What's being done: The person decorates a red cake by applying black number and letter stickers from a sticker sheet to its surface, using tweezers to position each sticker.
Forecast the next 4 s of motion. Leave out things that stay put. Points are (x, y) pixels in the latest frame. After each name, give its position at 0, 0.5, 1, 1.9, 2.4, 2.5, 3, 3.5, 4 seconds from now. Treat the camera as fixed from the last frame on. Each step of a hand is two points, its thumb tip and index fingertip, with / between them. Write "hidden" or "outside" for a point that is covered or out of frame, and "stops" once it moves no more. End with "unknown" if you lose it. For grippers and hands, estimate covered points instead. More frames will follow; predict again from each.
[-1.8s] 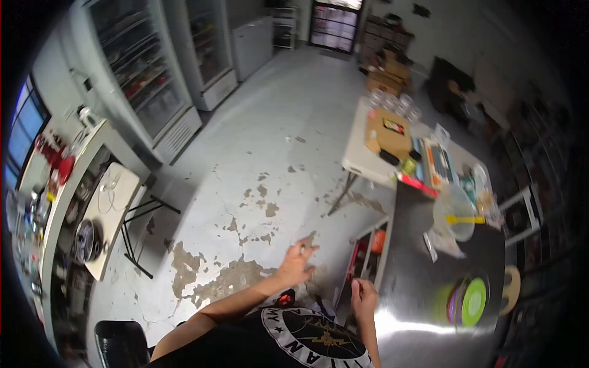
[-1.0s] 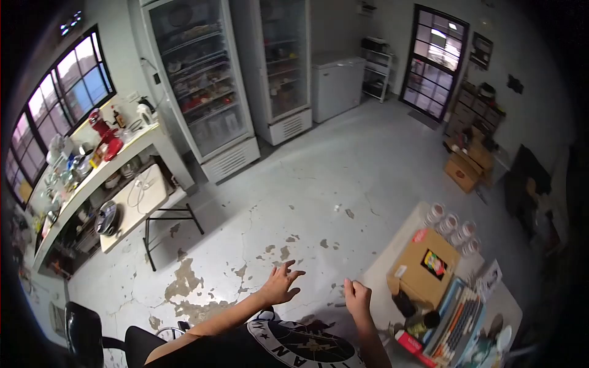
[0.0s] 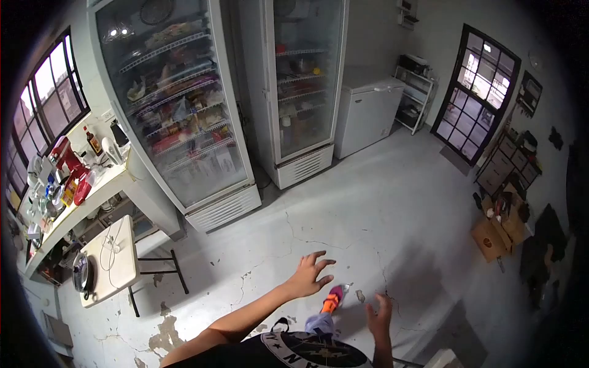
glass refrigerator door: (305, 78) (305, 78) (306, 59) (318, 52) (371, 65) (379, 66) (389, 72) stops
left hand: (330, 279)/(333, 262) (322, 153)/(316, 145) (275, 62)/(267, 57) (286, 65)/(287, 67) (277, 54)/(275, 53) (275, 56)/(272, 56) (275, 56)/(271, 54) (272, 54)/(271, 54) (275, 50)/(275, 51)
right hand: (368, 305)/(376, 295) (354, 156)/(354, 145) (324, 109)/(325, 101) (313, 83)/(314, 74) (369, 77)/(378, 76) (377, 75)/(384, 76) (402, 80)/(408, 83) (408, 80)/(412, 81) (411, 81)/(414, 83)

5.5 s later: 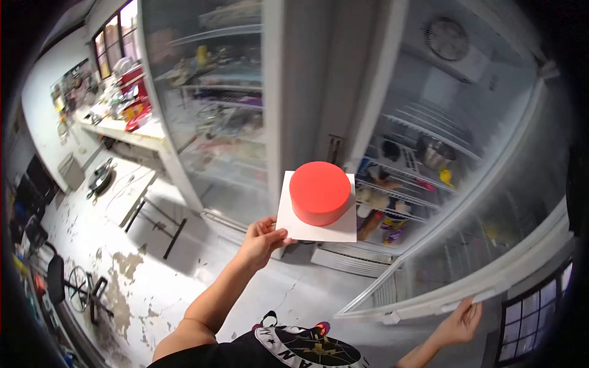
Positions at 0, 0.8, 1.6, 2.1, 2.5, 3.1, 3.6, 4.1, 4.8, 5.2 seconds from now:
glass refrigerator door: (488, 239) (355, 207) hidden hidden hidden hidden hidden hidden hidden hidden
red cake on white board: (319, 195) (95, 249) (58, 288) hidden hidden hidden hidden hidden hidden hidden
left hand: (285, 230)/(288, 220) (108, 284)/(109, 278) (72, 306)/(72, 308) unknown
right hand: (469, 300)/(477, 297) (362, 127)/(375, 126) (111, 274)/(119, 274) (139, 280)/(141, 280) (117, 287)/(119, 286) unknown

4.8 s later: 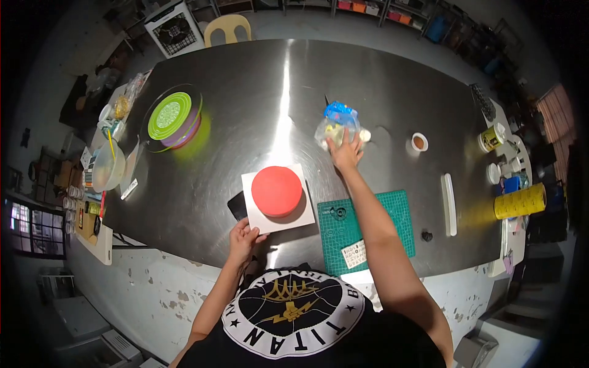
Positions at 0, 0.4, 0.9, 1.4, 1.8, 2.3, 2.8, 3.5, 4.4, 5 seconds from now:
red cake on white board: (277, 193) (294, 187) (282, 181) (267, 190) stops
black number 9 cutout: (368, 218) (368, 218) (368, 215) (366, 219) (335, 223) (269, 223) (261, 191) (263, 187) stops
left hand: (257, 227)/(256, 217) (271, 214)/(272, 206) (261, 207)/(261, 201) (248, 217)/(243, 211) (243, 224)/(241, 218) (262, 220)/(265, 213) (253, 189)/(254, 186) (257, 182)/(258, 180) stops
right hand: (328, 140)/(349, 129) (373, 209)/(374, 202) (365, 220)/(371, 209) (369, 218)/(375, 214) (340, 216)/(341, 211) (269, 222)/(268, 216) (265, 198)/(268, 190) (266, 180)/(268, 179) stops

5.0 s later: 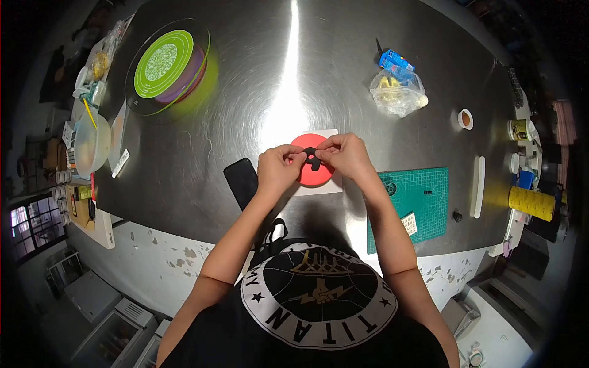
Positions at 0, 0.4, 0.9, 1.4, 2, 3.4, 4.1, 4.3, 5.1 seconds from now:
left hand: (302, 156)/(298, 151) (301, 155)/(298, 152) (302, 155)/(298, 152) (302, 155)/(298, 152) (303, 155)/(298, 153) (265, 172)/(267, 165) stops
right hand: (319, 155)/(320, 151) (318, 154)/(320, 151) (318, 153)/(321, 150) (318, 153)/(321, 150) (318, 153)/(320, 151) (323, 155)/(320, 148) (322, 159)/(309, 152) (323, 159)/(309, 153) (321, 155)/(320, 147)

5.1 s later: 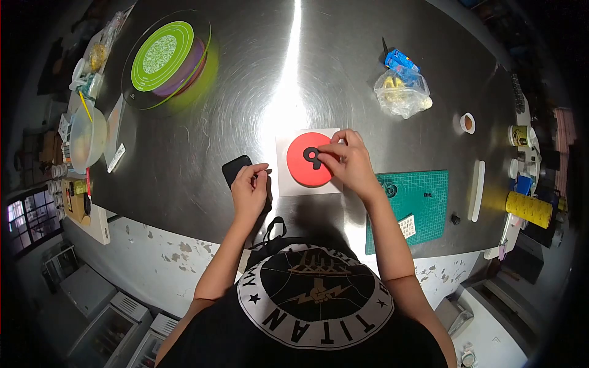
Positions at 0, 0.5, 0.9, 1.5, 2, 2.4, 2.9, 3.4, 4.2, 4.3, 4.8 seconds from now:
left hand: (263, 172)/(265, 166) (263, 177)/(265, 171) (264, 187)/(267, 181) (266, 194)/(268, 183) (270, 197)/(264, 176) (270, 197)/(264, 176) (268, 201)/(267, 182) (269, 203)/(268, 185) (283, 220)/(281, 208) (287, 224)/(284, 212) (317, 236)/(315, 232)
right hand: (324, 156)/(323, 147) (344, 160)/(338, 151) (334, 168)/(323, 158) (369, 186)/(370, 177) (342, 197)/(345, 186) (339, 200)/(342, 190) (342, 204)/(343, 199) (343, 203)/(345, 199) (429, 203)/(433, 195) stops

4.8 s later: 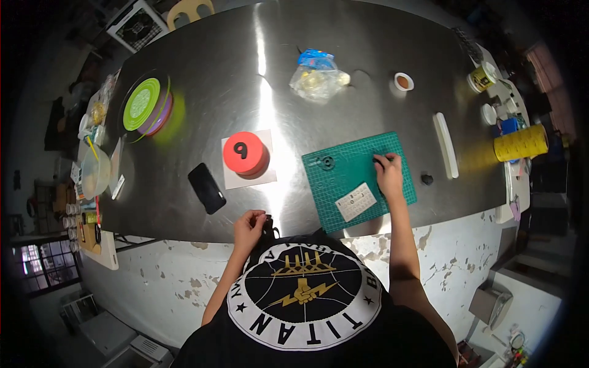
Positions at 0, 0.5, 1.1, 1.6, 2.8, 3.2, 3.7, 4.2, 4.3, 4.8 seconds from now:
tiny black letter cutout: (375, 160) (373, 160) (349, 181) (256, 202) (239, 183) stops
left hand: (262, 216)/(262, 214) (264, 216)/(264, 213) (256, 214)/(257, 211) (249, 205)/(250, 199) (231, 182)/(224, 181) (233, 188)/(228, 183) (236, 186)/(227, 182) stops
right hand: (379, 164)/(380, 155) (374, 165)/(376, 158) (341, 185)/(344, 180) (254, 206)/(258, 202) (255, 200)/(254, 197) (261, 200)/(259, 196) stops

